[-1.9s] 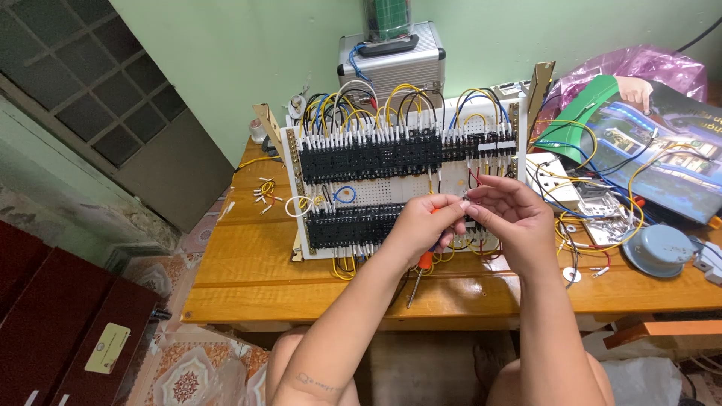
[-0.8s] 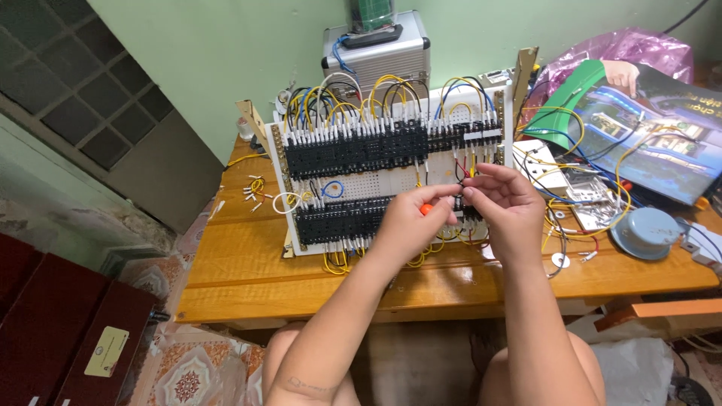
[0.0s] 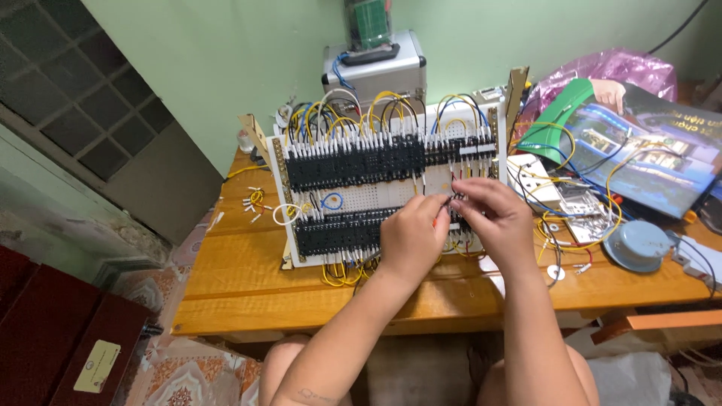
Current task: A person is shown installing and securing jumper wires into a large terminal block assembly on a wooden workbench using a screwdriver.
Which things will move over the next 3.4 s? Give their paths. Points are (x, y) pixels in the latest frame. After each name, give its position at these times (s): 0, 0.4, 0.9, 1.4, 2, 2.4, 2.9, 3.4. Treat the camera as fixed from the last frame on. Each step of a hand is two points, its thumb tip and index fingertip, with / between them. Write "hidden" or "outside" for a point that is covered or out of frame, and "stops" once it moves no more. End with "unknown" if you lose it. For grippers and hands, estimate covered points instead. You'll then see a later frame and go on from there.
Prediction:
orange and blue screwdriver: (434, 223) (429, 220) (417, 210) (418, 194) (366, 221) (377, 230) (394, 230) (399, 231)
short black jumper wire with white tips: (450, 198) (449, 203) (450, 200) (448, 195) (423, 204) (426, 205) (435, 197) (436, 196)
left hand: (444, 209)/(447, 201) (442, 205)/(445, 196) (441, 199)/(444, 198) (447, 185)/(442, 183) (403, 196)/(405, 185) (410, 207)/(415, 198) (424, 212)/(426, 205) (429, 213)/(431, 205)
right hand: (451, 203)/(456, 184) (454, 214)/(453, 207) (459, 203)/(461, 197) (445, 209)/(451, 203) (441, 208)/(442, 206) (435, 220)/(439, 207) (456, 218)/(453, 208) (453, 229)/(453, 219)

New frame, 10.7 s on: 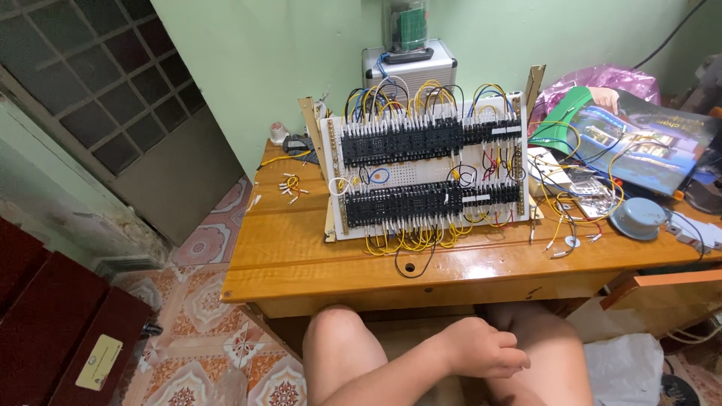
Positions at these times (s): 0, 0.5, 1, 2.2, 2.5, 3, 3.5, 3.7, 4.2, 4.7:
orange and blue screwdriver: hidden hidden hidden (495, 109) (501, 112) (482, 108) (501, 118) (499, 119) (508, 124) (524, 120)
left hand: (515, 365)/(522, 361) (515, 360)/(520, 360) (497, 316)/(500, 312) (495, 94)/(497, 82) (501, 101)/(502, 92) (509, 106)/(515, 98) (521, 116)/(531, 112) (518, 117)/(531, 112) (525, 123)/(538, 118) (530, 128)/(560, 105)

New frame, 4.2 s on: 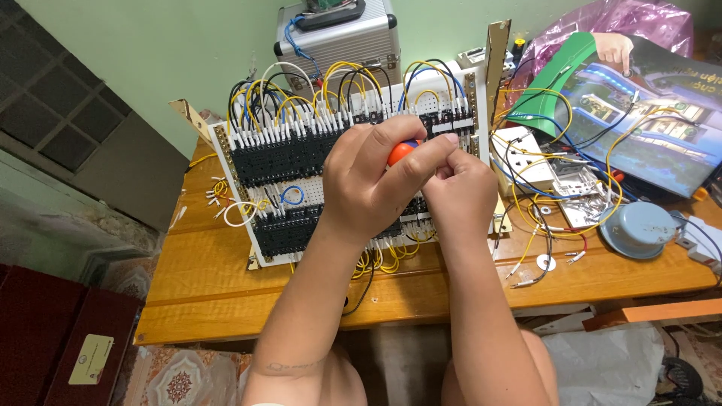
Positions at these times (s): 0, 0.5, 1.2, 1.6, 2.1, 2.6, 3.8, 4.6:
orange and blue screwdriver: (405, 152) (428, 145) (427, 178) (408, 129) (427, 151) (424, 153) (432, 147) (440, 157)
left hand: (431, 149)/(447, 142) (441, 155)/(479, 123) (460, 148)/(465, 111) (433, 142)/(454, 106) (437, 151)/(448, 97) (458, 142)/(442, 103) (453, 152)/(437, 126) (467, 185)/(482, 163)
right hand: (432, 160)/(432, 182) (436, 162)/(442, 183) (433, 156)/(429, 178) (431, 162)/(434, 181) (432, 158)/(434, 183) (434, 158)/(439, 182) (423, 153)/(431, 172) (447, 154)/(441, 165)

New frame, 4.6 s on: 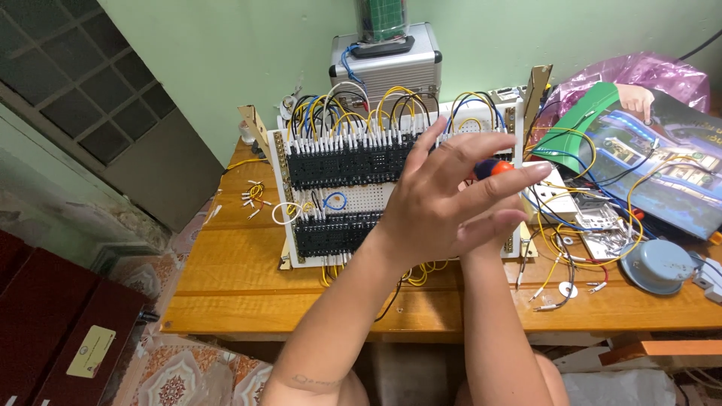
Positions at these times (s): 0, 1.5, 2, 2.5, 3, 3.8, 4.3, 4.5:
orange and blue screwdriver: (492, 170) (438, 204) (371, 206) (371, 201) (370, 197) (378, 193) (427, 215) (438, 218)
short black jumper wire with white tips: hidden hidden (439, 204) (440, 202) (467, 199) (469, 188) (445, 199) (452, 200)
left hand: (512, 198)/(534, 176) (452, 234)/(444, 214) (370, 213)/(365, 199) (386, 214)/(389, 200) (380, 211)/(379, 200) (384, 203)/(366, 178) (441, 224)/(436, 189) (450, 226)/(449, 193)
right hand: (481, 175)/(475, 185) (451, 208)/(460, 200) (473, 219)/(449, 195) (451, 224)/(447, 217) (504, 210)/(509, 212) (528, 178)/(538, 163) (447, 214)/(440, 213) (453, 220)/(450, 219)

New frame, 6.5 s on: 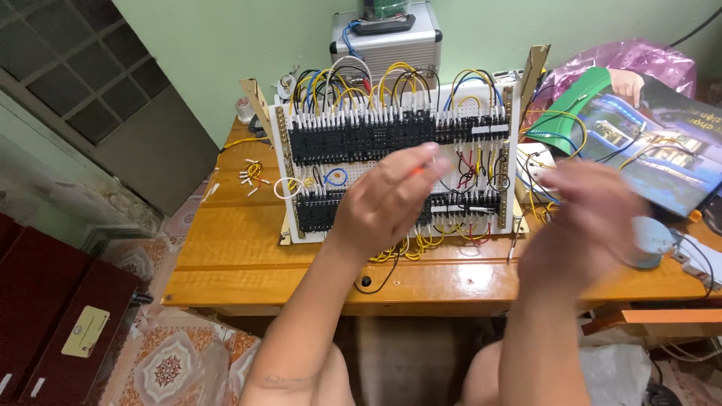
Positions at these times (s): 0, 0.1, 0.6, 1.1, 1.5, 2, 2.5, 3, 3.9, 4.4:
orange and blue screwdriver: (420, 170) (431, 178) (430, 154) (430, 165) (433, 157) (433, 151) (433, 143) (432, 134) (380, 263) (407, 255)
short black jumper wire with white tips: hidden (464, 161) hidden hidden hidden hidden hidden (457, 169) (421, 245) (435, 227)
left hand: (426, 182)/(438, 164) (428, 184)/(461, 173) (452, 179)/(453, 141) (439, 158)/(434, 143) (447, 152)/(435, 145) (457, 162)/(455, 153) (472, 156)/(485, 163) (427, 160)/(439, 126) (409, 213)/(418, 213) (432, 239)/(436, 230)
right hand: (576, 204)/(554, 193) (483, 160)/(474, 166) (438, 163)/(437, 162) (433, 160)/(432, 161) (431, 155)/(434, 165) (439, 160)/(436, 163) (440, 173)/(441, 180) (459, 165)/(463, 162) (405, 185)/(404, 180) (439, 209)/(441, 212)

